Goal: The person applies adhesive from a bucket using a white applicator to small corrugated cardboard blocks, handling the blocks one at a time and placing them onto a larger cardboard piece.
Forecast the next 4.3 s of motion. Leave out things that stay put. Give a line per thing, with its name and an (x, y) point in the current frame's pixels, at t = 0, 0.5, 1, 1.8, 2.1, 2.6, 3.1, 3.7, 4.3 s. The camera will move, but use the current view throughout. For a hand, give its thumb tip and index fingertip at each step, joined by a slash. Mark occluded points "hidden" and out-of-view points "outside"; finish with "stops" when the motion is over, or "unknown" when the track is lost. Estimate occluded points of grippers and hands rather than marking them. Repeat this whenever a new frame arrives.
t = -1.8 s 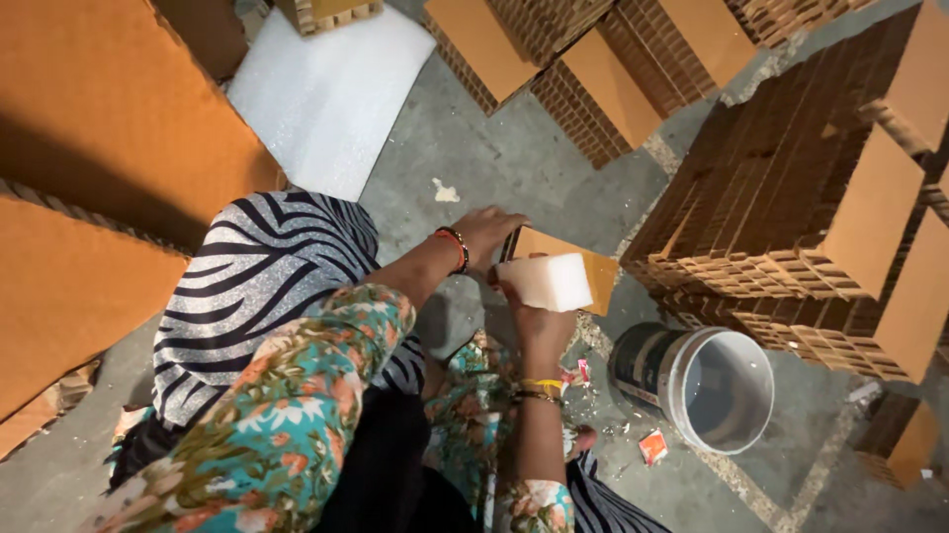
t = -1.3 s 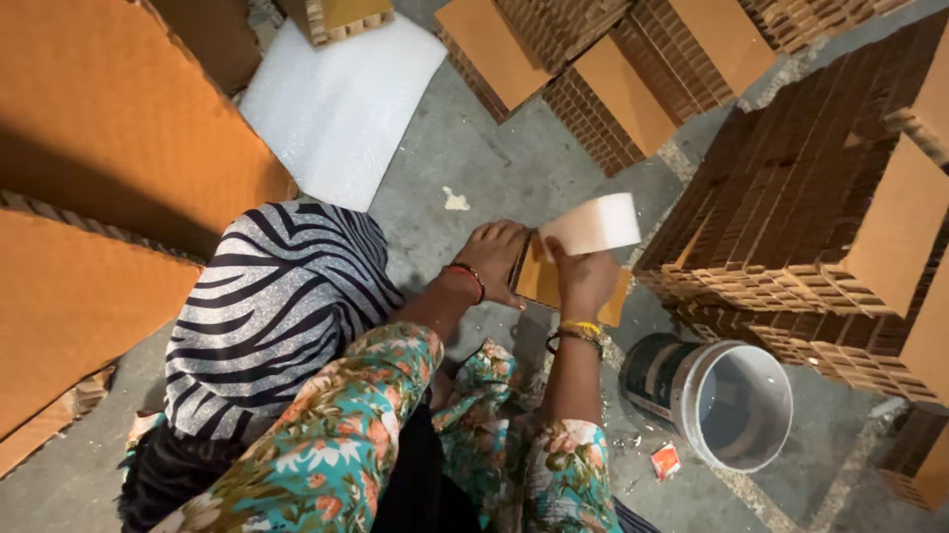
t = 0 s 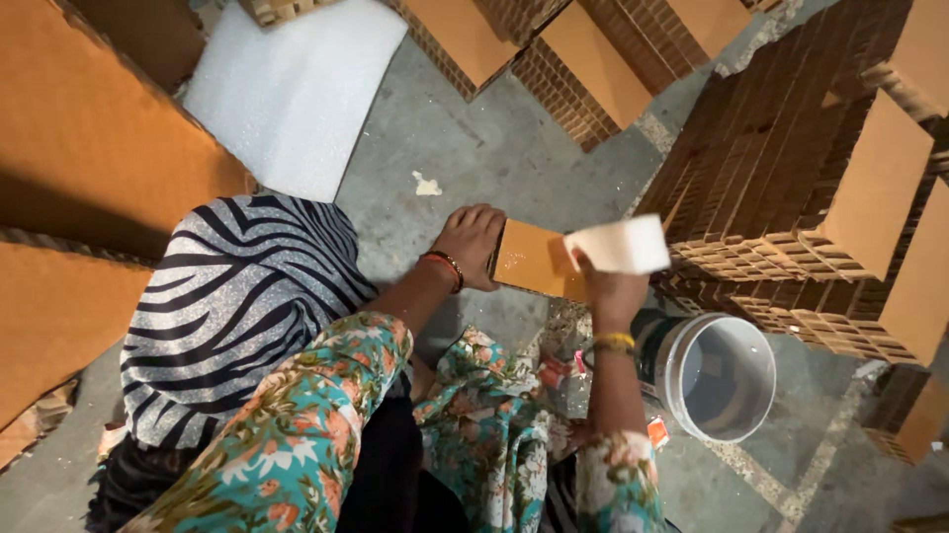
white foam applicator block: (618, 246) (550, 223) (650, 274) (649, 272) (582, 227) (617, 307) (658, 354) (633, 345) (633, 345)
small honeycomb cardboard block: (541, 261) (552, 269) (548, 258) (544, 263) (546, 261) (554, 263) (553, 265) (573, 240) (586, 276)
left hand: (494, 279)/(502, 219) (492, 281)/(500, 214) (498, 280)/(503, 215) (489, 290)/(509, 216) (488, 288)/(510, 216) (492, 287)/(512, 216) (496, 278)/(513, 213) (492, 219)/(522, 202) (498, 225)/(526, 204)
right hand: (575, 251)/(601, 241) (509, 235)/(538, 235) (602, 271)/(634, 265) (592, 264)/(624, 270) (536, 240)/(564, 249) (566, 295)/(589, 279) (593, 325)/(621, 327) (563, 348)/(592, 327) (595, 359)/(681, 314)

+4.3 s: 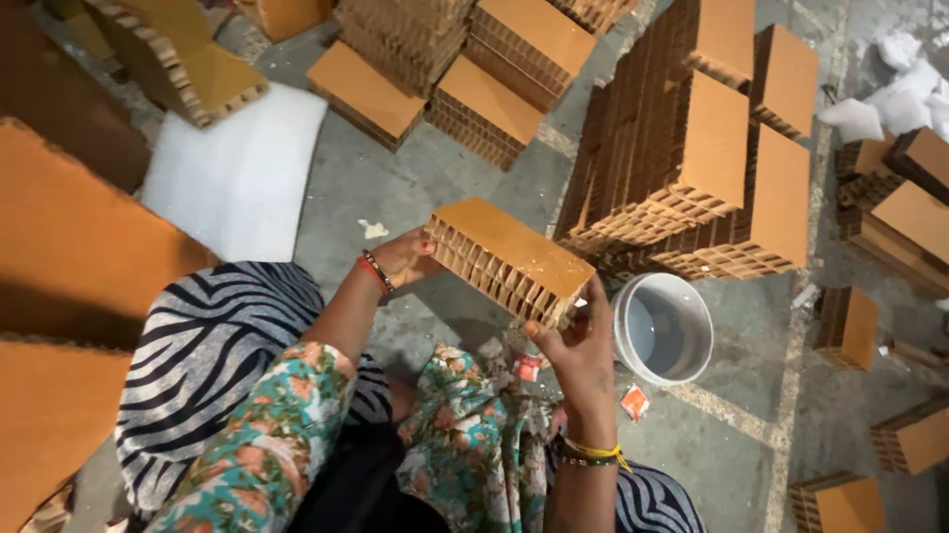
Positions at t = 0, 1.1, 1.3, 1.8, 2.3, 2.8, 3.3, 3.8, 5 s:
small honeycomb cardboard block: (510, 261) (919, 479) (849, 433) stops
small honeycomb cardboard block: hidden hidden hidden hidden hidden outside (410, 137) (402, 259) (385, 198)
small honeycomb cardboard block: hidden hidden hidden hidden hidden outside (509, 98) (489, 296) (538, 214)
left hand: (432, 243)/(457, 222) (404, 209)/(402, 209) (405, 209)/(404, 209) (430, 204)/(426, 209) outside outside (396, 138)/(323, 54) (402, 177)/(398, 141) (347, 139)/(361, 144)
right hand: (529, 322)/(590, 268) (860, 481)/outside (825, 438)/(839, 462) (830, 402)/(842, 406) (656, 374)/(670, 372) (641, 358)/(650, 357) (609, 295)/(647, 273) (502, 287)/(500, 261) (529, 258)/(563, 241)

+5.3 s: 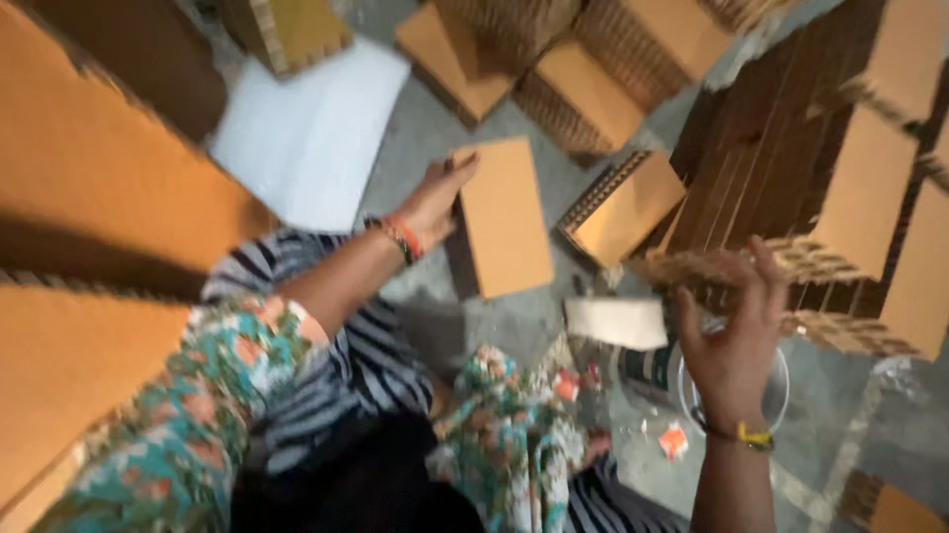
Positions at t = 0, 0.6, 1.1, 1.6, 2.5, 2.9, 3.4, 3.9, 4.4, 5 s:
white foam applicator block: (615, 321) (652, 338) (813, 463) (856, 480) (855, 512) (836, 491) (839, 455) (822, 448) (844, 459) (846, 463)
small honeycomb cardboard block: (501, 218) (539, 280) (547, 280) (529, 345) (561, 313) (556, 309) (565, 299) stops
left hand: (479, 160)/(487, 154) (486, 295)/(472, 257) (512, 289)/(532, 217) (508, 354)/(539, 279) (515, 339)/(549, 277) (508, 342)/(540, 262) (513, 380)/(525, 363) (591, 453)/(609, 440) (584, 448)/(587, 446) (603, 467)/(615, 446)
right hand: (684, 298)/(721, 261) (631, 352)/(659, 344) (784, 460)/(820, 463) (828, 472)/(870, 481) (819, 500)/(864, 495) (856, 511)/(843, 486) (901, 522)/(864, 477) (880, 520)/(850, 483) outside/(861, 493) outside/(863, 491)

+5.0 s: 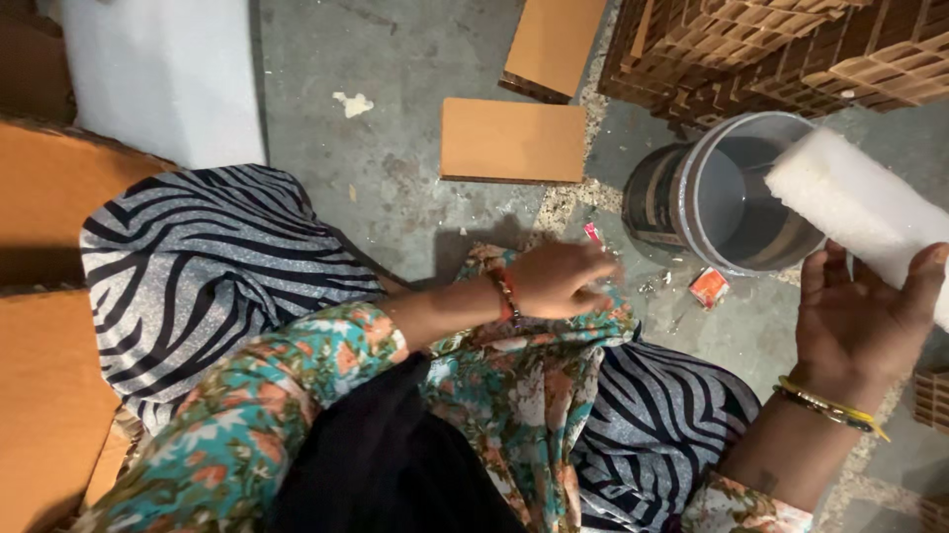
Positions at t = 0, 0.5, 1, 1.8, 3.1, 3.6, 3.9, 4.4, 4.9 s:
white foam applicator block: (864, 207) (858, 221) (825, 202) (860, 192) (639, 133) (631, 129) (588, 126) (526, 111) (541, 180)
small honeycomb cardboard block: (513, 142) (513, 142) (513, 142) (536, 137) (510, 163) (531, 160) (517, 166) (500, 171) (520, 152)
left hand: (605, 304)/(615, 281) (567, 292)/(572, 290) (404, 468)/(396, 465) (484, 212)/(478, 88) (467, 192)/(469, 124) (468, 195)/(485, 123) (466, 200)/(483, 115) (463, 202)/(482, 120) (455, 197)/(476, 126)
right hand: (945, 263)/(893, 232) (933, 264)/(893, 229) (888, 252)/(859, 225) (845, 275)/(840, 259) (591, 134)/(615, 138) (573, 147)/(608, 135) (529, 142)/(562, 118) (474, 137)/(494, 92) (528, 200)/(518, 182)

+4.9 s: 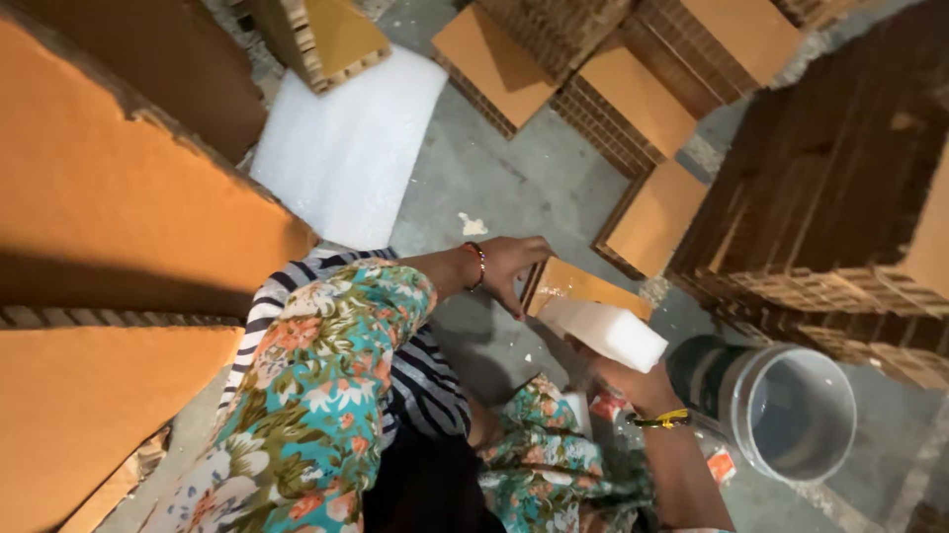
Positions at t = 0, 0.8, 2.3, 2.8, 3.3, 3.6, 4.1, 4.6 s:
white foam applicator block: (603, 332) (604, 344) (591, 323) (691, 339) (706, 383) (613, 352) (709, 346) (567, 326)
right hand: (587, 345)/(581, 325) (590, 353)/(577, 322) (557, 319)/(577, 295) (641, 332)/(667, 324) (640, 372)/(669, 349) (565, 357)/(581, 330) (628, 331)/(647, 329) (533, 324)/(552, 302)

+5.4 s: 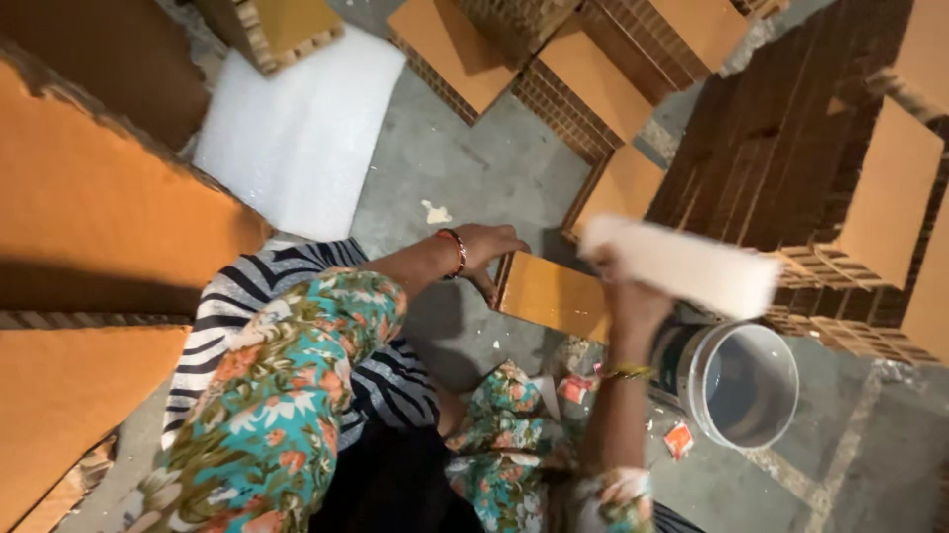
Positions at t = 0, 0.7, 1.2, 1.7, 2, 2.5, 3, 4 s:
white foam applicator block: (679, 266) (651, 221) (628, 277) stops
small honeycomb cardboard block: (555, 298) (540, 300) (502, 306) (495, 297) (483, 317) (550, 322) outside outside
small honeycomb cardboard block: (615, 190) (592, 205) (586, 270) stops
left hand: (488, 302)/(525, 255) (487, 288)/(515, 262) (483, 245)/(503, 230) (456, 231)/(477, 219) (448, 243)/(466, 243) (500, 237)/(516, 235) (462, 186)/(466, 182) (482, 237)/(477, 225)
right hand: (604, 250)/(628, 236) (596, 237)/(622, 230) (589, 355)/(603, 330) (523, 387)/(576, 325) (491, 389)/(518, 336) (543, 381)/(588, 332) outside (673, 382)/(695, 354)

